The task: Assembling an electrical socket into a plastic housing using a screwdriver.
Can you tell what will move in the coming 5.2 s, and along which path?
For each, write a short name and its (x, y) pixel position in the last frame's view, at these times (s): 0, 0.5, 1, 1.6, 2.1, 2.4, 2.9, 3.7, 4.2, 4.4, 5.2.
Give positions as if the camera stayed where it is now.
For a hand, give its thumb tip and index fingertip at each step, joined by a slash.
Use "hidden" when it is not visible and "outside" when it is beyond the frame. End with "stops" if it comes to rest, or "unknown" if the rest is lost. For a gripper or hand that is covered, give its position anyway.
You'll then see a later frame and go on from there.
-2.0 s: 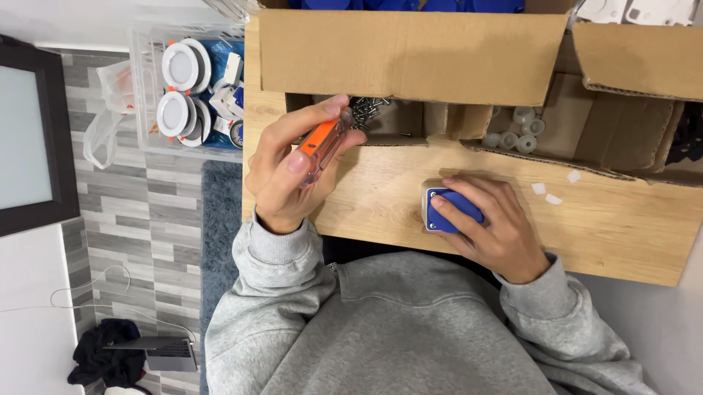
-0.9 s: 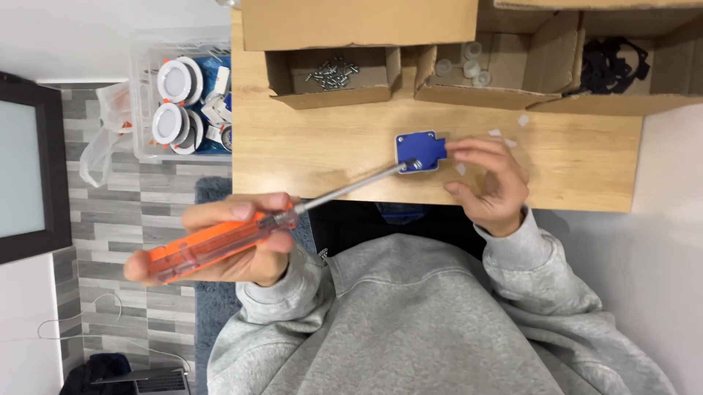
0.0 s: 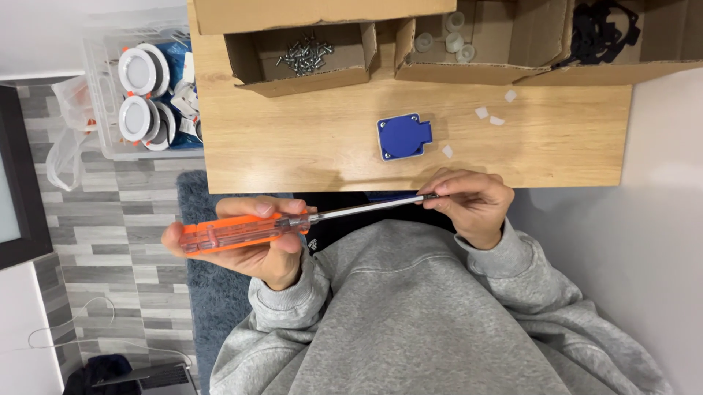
orange-handled screwdriver: (297, 223) (297, 219) (264, 218) (244, 220) (285, 201) (305, 195) (330, 172) (316, 170) (307, 169) (319, 166) (318, 177)
blue socket with white housing: (402, 137) (402, 137) (402, 137) (389, 143) (386, 142) stops
small metal screw: (436, 196) (434, 192) (414, 184) (378, 167) (372, 149) (371, 142) (373, 133) (360, 130) (355, 133) (354, 134) hidden
left hand: (294, 243)/(173, 231) (294, 241)/(176, 227) (254, 234)/(130, 236) (243, 240)/(93, 267) (267, 231)/(239, 204) (318, 211)/(257, 198) (359, 227)/(276, 175) (301, 192)/(294, 185) (292, 193)/(289, 172) (299, 233)/(300, 187) (282, 197)/(291, 171)
right hand: (428, 202)/(439, 192) (424, 201)/(439, 196) (406, 201)/(424, 154) (372, 179)/(376, 131) (371, 174)/(374, 131) (368, 171)/(371, 129) stops

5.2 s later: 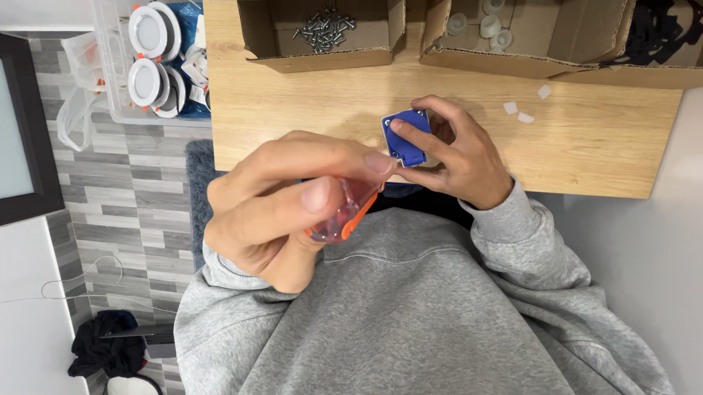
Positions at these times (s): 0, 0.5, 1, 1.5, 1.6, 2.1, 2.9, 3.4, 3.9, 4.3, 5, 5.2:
orange-handled screwdriver: (354, 200) (356, 203) (359, 193) (356, 189) (359, 188) (363, 187) (367, 188) (371, 189) (372, 180) (376, 186) (390, 196) (408, 198)
left hand: (310, 213)/(328, 197) (319, 195)/(338, 208) (325, 202)/(338, 206) (311, 216)/(340, 193) (359, 244)/(349, 200) (372, 244)/(358, 206) (335, 185)/(360, 203) (332, 203)/(359, 203) (360, 198)/(382, 200) (354, 192)/(383, 205) (372, 172)/(402, 188) (392, 170)/(435, 197)
right hand: (391, 164)/(396, 123) (392, 163)/(397, 122) (392, 160)/(397, 123) (389, 164)/(396, 122) (388, 167)/(396, 122) (389, 165)/(397, 121) (394, 159)/(397, 123) (395, 158)/(397, 123) (391, 163)/(395, 122) (393, 161)/(396, 123) (392, 163)/(406, 132) (396, 159)/(410, 110)

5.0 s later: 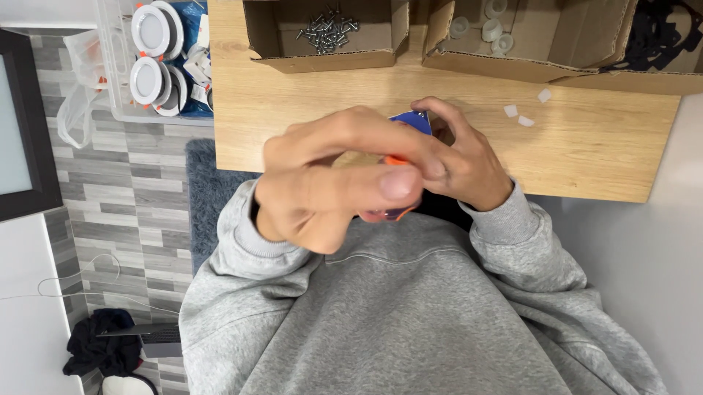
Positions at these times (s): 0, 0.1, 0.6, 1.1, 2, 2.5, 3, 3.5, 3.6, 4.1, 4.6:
orange-handled screwdriver: (395, 192) (414, 194) (435, 213) (397, 353) (352, 142) (337, 134) (352, 133) stops
blue socket with white housing: (411, 127) (415, 131) (416, 129) (417, 127) (465, 126) (442, 131) (446, 137) (433, 156) (430, 159) (435, 144) (438, 161)
left hand: (377, 169)/(408, 184) (396, 167)/(440, 193) (410, 192)/(473, 227) (394, 325)/outside (418, 159)/(422, 159) (415, 159)/(416, 153) (418, 172)/(409, 140) (422, 191)/(422, 103) (425, 188)/(419, 106) (431, 183)/(417, 134) (433, 197)/(413, 121)
right hand: (394, 163)/(408, 132) (398, 159)/(412, 111) (528, 147)/(502, 227) (413, 156)/(411, 116) (435, 154)/(507, 98) (424, 157)/(471, 105) (422, 164)/(466, 121) (431, 162)/(441, 160) (427, 162)/(441, 156) (439, 199)/(470, 103) (432, 188)/(462, 134)

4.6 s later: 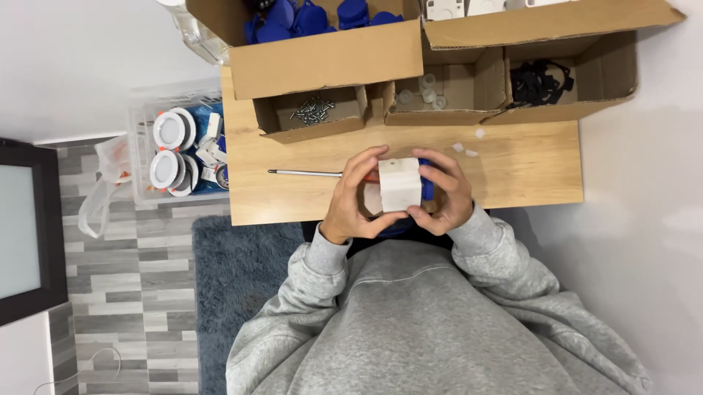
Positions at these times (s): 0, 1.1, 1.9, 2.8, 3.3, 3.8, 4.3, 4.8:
left hand: (406, 211)/(378, 156) (400, 216)/(382, 177) (397, 204)/(389, 185) (403, 220)/(381, 169) (395, 216)/(386, 176) (403, 221)/(383, 162) (398, 205)/(390, 177) (398, 211)/(381, 172)
right hand: (406, 208)/(419, 163) (410, 214)/(413, 148) (405, 221)/(416, 154) (403, 205)/(423, 156) (403, 216)/(409, 167) (400, 217)/(418, 158) (405, 207)/(418, 156) (407, 217)/(416, 152)

